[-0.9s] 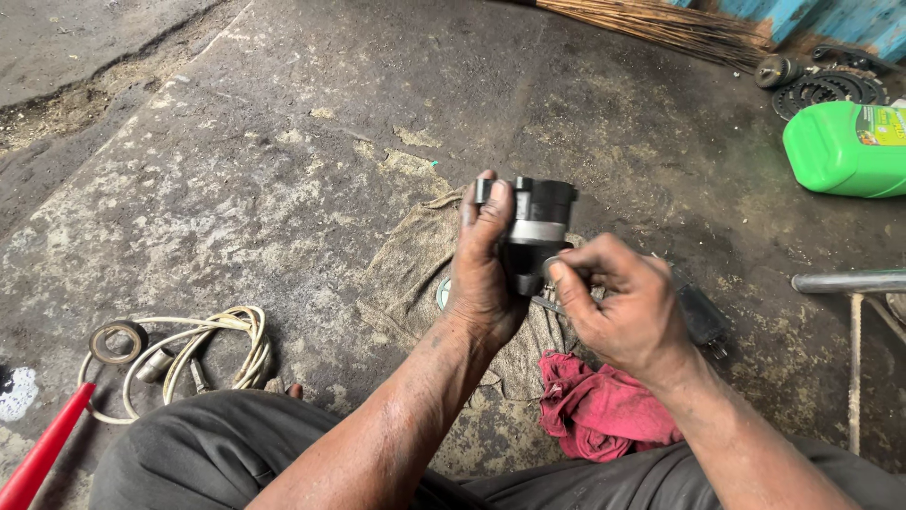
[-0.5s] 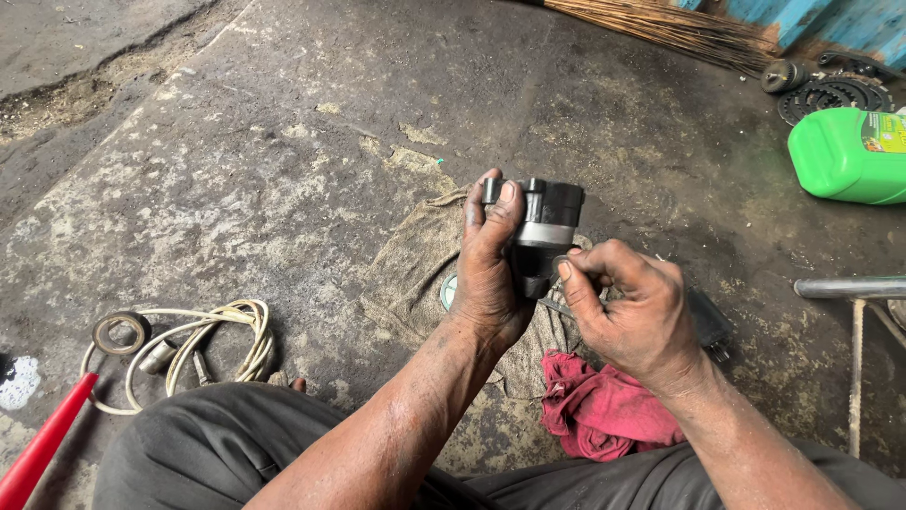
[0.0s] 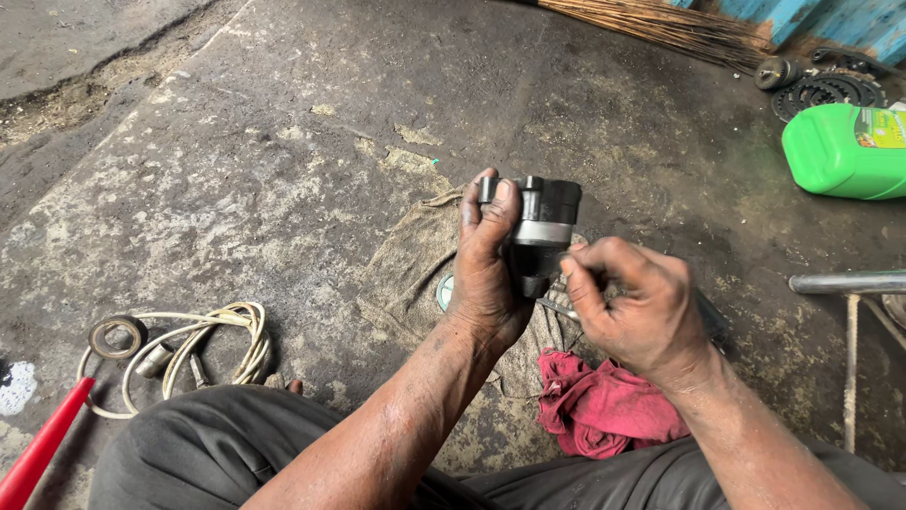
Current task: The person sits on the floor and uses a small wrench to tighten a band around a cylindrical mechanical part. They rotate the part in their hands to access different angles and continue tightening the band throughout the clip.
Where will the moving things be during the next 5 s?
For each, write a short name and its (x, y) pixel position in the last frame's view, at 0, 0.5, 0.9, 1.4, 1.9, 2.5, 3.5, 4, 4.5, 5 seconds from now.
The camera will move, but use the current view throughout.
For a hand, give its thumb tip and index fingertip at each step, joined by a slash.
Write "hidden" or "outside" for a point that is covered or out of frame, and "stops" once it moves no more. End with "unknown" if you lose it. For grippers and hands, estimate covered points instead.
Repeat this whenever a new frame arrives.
black cylindrical housing with silver band: (541, 235) (542, 238) (543, 235) (536, 236) (532, 233) (545, 235) (541, 234) (504, 231) (520, 231) (590, 258)
small thin gray tool: (565, 259) (569, 256) (574, 254) (553, 264) (547, 269) (566, 258) (568, 252) (536, 280) (558, 248) (629, 215)
left hand: (501, 188)/(497, 168) (502, 192)/(490, 171) (498, 189)/(488, 169) (496, 190)/(486, 172) (490, 191)/(489, 174) (506, 188)/(496, 179) (504, 191)/(497, 185) (453, 188)/(514, 188) (444, 200)/(470, 182) (583, 264)/(549, 212)
right hand: (563, 270)/(574, 272) (570, 261)/(585, 267) (573, 257)/(585, 267) (559, 272)/(570, 277) (557, 275)/(564, 278) (567, 270)/(578, 267) (567, 270)/(566, 257) (543, 283)/(545, 283) (567, 253)/(567, 248) (624, 222)/(632, 219)

